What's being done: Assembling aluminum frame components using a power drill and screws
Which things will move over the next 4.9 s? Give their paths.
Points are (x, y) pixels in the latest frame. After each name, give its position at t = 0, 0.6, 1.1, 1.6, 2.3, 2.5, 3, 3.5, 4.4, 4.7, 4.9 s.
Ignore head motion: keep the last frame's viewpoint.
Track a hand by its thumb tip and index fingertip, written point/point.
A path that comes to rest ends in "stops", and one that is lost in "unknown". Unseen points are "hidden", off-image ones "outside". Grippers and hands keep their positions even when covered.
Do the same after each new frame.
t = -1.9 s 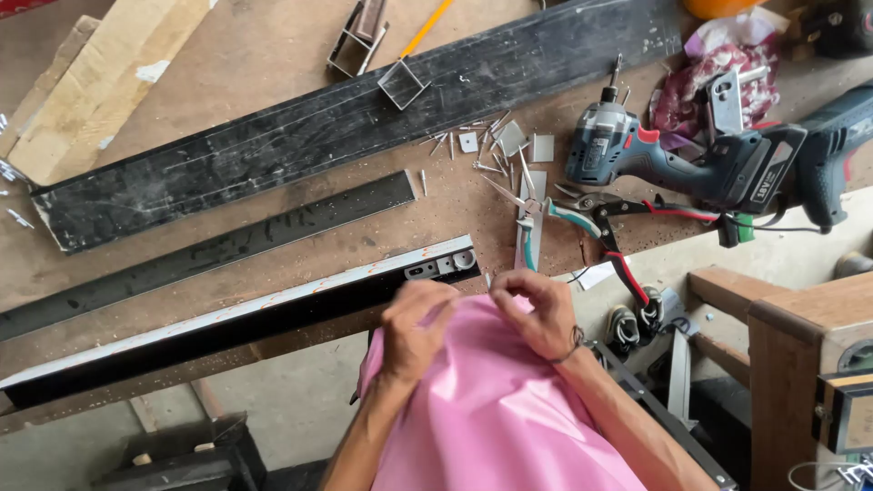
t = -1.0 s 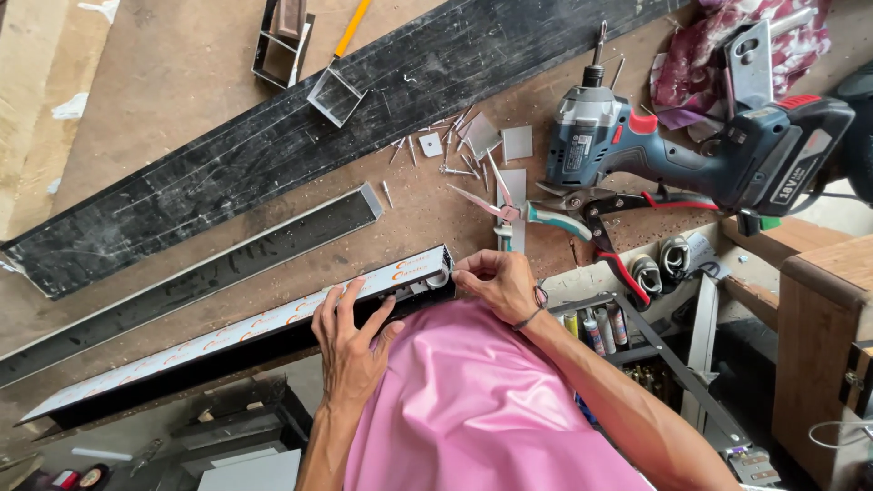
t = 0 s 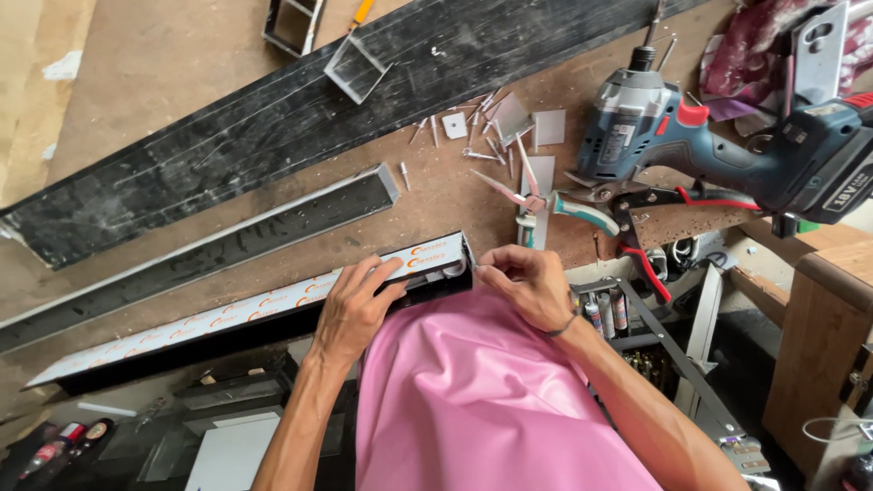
cordless impact driver: (716, 153) (716, 153) (716, 153) (716, 153) (716, 153) (716, 153) (716, 153) (716, 153) (708, 149) (741, 286) (608, 367)
black aluminum profile with white printed film: (259, 322) (221, 343) (207, 345) (207, 342) (202, 345) (206, 343) (198, 349) (199, 352) (203, 358) (209, 351) (207, 347)
small screw: (475, 267) (449, 276) (441, 274) (437, 276) (445, 271) (437, 277) (437, 272) (437, 274) hidden hidden hidden
left hand: (401, 290)/(402, 286) (400, 289)/(397, 283) (399, 283)/(400, 283) (397, 281)/(400, 288) (411, 277)/(411, 285) (409, 277)/(411, 283) (406, 276)/(409, 284) (418, 277)/(414, 282) (394, 287)/(404, 287) (376, 295)/(384, 290) (391, 297)/(390, 290)
right hand: (480, 270)/(480, 264) (450, 286)/(454, 280) (436, 284)/(444, 272) (433, 287)/(442, 278) (443, 281)/(455, 274) (429, 283)/(444, 274) (438, 274)/(447, 278) (440, 279)/(449, 282) (659, 186)/(674, 85) (677, 347)/(713, 305) (543, 392)/(565, 410)

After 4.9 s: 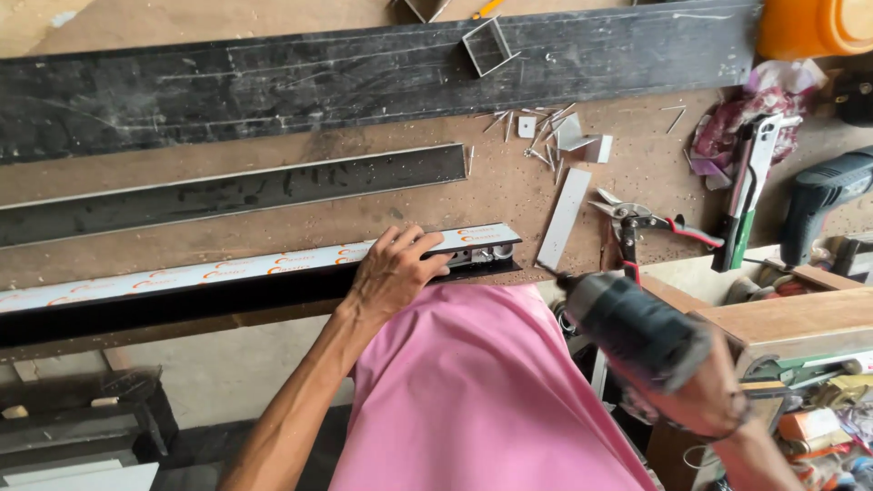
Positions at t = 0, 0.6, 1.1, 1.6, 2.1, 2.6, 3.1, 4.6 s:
cordless impact driver: (648, 341) (577, 327) (569, 322) (566, 324) (561, 325) (558, 330) (528, 311) (511, 301)
black aluminum profile with white printed film: (259, 280) (265, 279) (266, 278) (264, 277) (302, 265) (275, 264) (261, 277) (267, 281)
left hand: (444, 269)/(446, 261) (439, 253)/(431, 266) (440, 252)/(435, 264) (438, 251)/(431, 264) (448, 257)/(447, 255) (442, 254)/(441, 260) (428, 256)/(424, 276) (430, 251)/(428, 273)
right hand: (606, 356)/(629, 370) (558, 339)/(579, 337) (558, 339)/(560, 315) (548, 349)/(545, 280) (536, 347)/(535, 266) (523, 349)/(532, 270) (518, 335)/(523, 264) (527, 321)/(504, 269)

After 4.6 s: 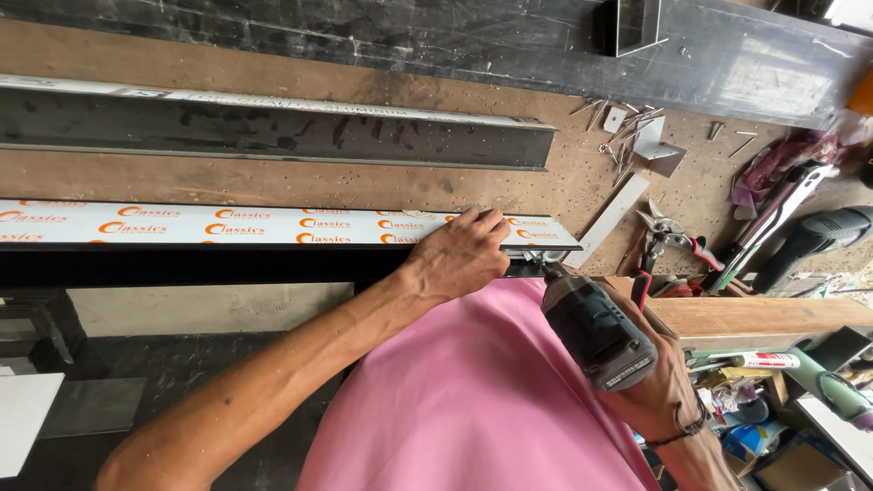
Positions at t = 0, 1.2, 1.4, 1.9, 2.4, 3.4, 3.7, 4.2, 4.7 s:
cordless impact driver: (608, 341) (613, 334) (608, 336) (598, 338) (607, 338) (602, 353) stops
black aluminum profile with white printed film: (286, 243) (286, 244) (286, 244) (287, 244) (289, 245) (319, 246) (364, 249) (427, 252) (385, 250)
left hand: (486, 242)/(478, 265) (493, 249)/(483, 258) (486, 247)/(478, 270) (483, 245)/(476, 267) (488, 250)/(481, 257) (494, 256)/(480, 268) (502, 255)/(504, 260) (529, 261)/(518, 261) (519, 261)/(512, 258)
right hand: (603, 352)/(588, 294) (613, 355)/(601, 285) (608, 361)/(593, 285) (586, 347)/(584, 296) (596, 362)/(591, 294) (565, 372)/(592, 289) (566, 365)/(588, 293) (580, 358)/(589, 290) (569, 365)/(595, 293)

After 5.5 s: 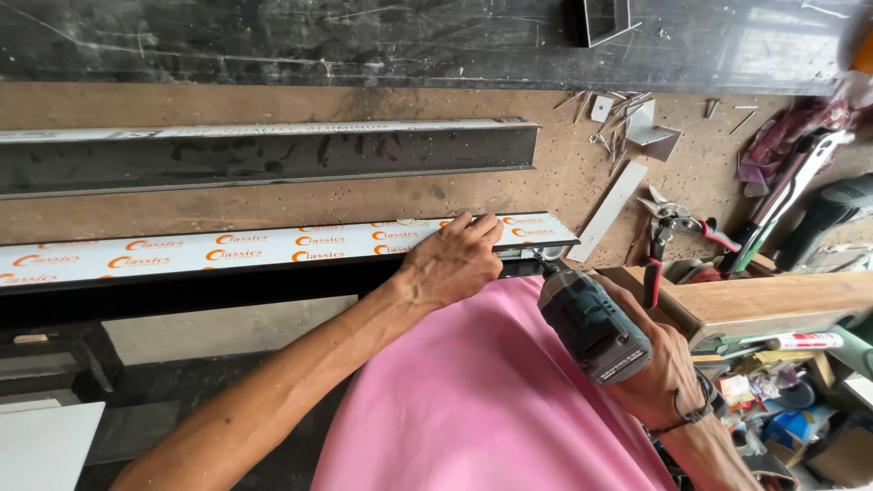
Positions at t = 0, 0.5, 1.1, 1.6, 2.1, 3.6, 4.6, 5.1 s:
cordless impact driver: (606, 334) (606, 333) (609, 344) (597, 352) (592, 344) (599, 348) (590, 337) (590, 337)
black aluminum profile with white printed film: (286, 263) (293, 262) (325, 264) (377, 261) (254, 267) (276, 264) (267, 260) (268, 259)
left hand: (480, 249)/(470, 273) (477, 249)/(470, 273) (489, 263)/(484, 267) (543, 247)/(574, 255) (546, 243)/(553, 255) (561, 266)/(550, 254) (560, 263)/(562, 255) (566, 259)/(547, 254)
right hand: (589, 346)/(592, 282) (573, 343)/(591, 274) (578, 356)/(592, 277) (580, 345)/(580, 282) (564, 358)/(588, 287) (576, 363)/(588, 296) (570, 356)/(577, 319) (573, 359)/(588, 329)

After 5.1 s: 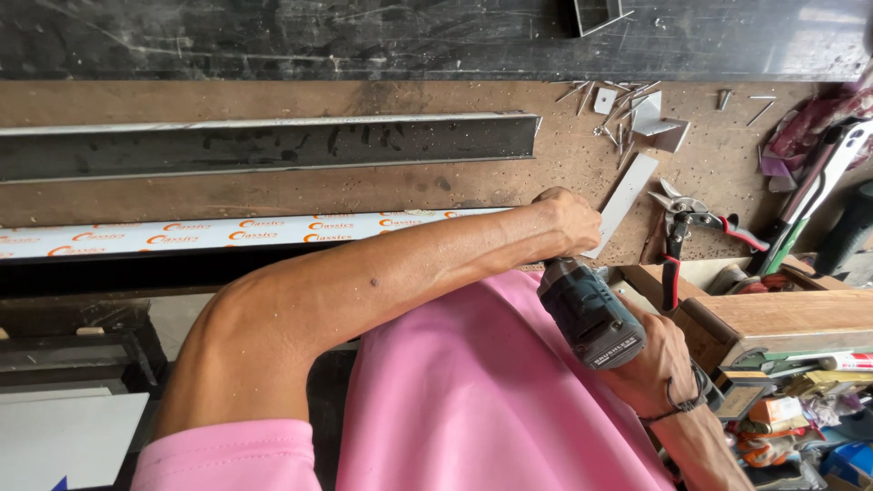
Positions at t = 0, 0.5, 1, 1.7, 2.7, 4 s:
cordless impact driver: (600, 322) (603, 321) (602, 329) (609, 301) (598, 321) (595, 319)
black aluminum profile with white printed film: (286, 241) (286, 236) (305, 228) (269, 239) (289, 235) (291, 233)
left hand: (579, 247)/(559, 242) (561, 242)/(566, 249) (522, 218)/(606, 229) (476, 260)/(476, 244) (509, 220)/(525, 214) (539, 227)/(548, 236)
right hand: (581, 344)/(598, 315) (585, 348)/(594, 274) (563, 339)/(589, 263) (585, 340)/(595, 263) (577, 339)/(582, 258) (571, 334)/(586, 256)

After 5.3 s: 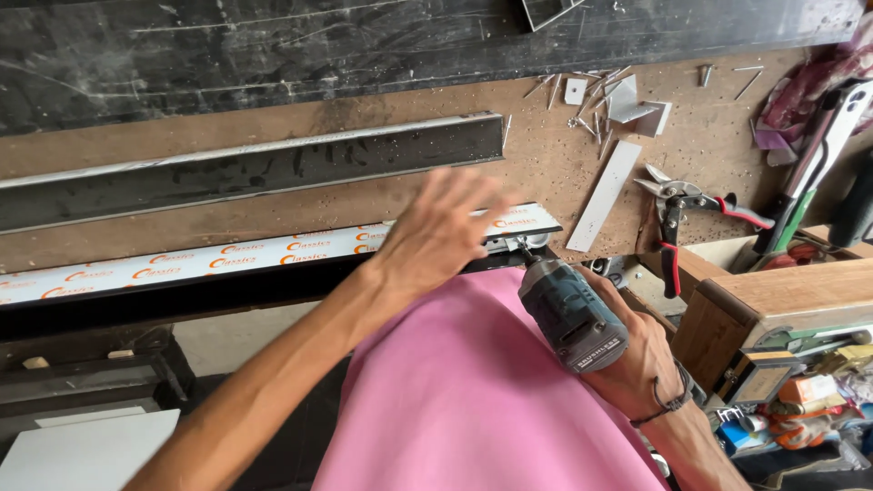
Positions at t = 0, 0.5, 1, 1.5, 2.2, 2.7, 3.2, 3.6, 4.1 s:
cordless impact driver: (587, 325) (589, 312) (582, 314) (587, 311) (585, 308) (587, 308) (723, 314) (766, 227) (785, 239)
black aluminum profile with white printed film: (280, 269) (268, 268) (267, 269) (265, 267) (266, 266) (268, 266) (288, 266) (303, 277) (279, 286)
left hand: (510, 263)/(521, 203) (479, 249)/(463, 229) (478, 251)/(462, 233) (475, 247)/(463, 231) (473, 245)/(461, 232) (477, 250)/(460, 230) (474, 251)/(475, 219) (475, 250)/(498, 222) (479, 255)/(487, 248)
right hand: (564, 346)/(575, 270) (580, 343)/(575, 270) (565, 338)/(567, 269) (577, 338)/(574, 267) (584, 332)/(569, 266) (574, 328)/(571, 265) (673, 316)/(704, 287) (727, 229)/(815, 172) (752, 250)/(818, 191)

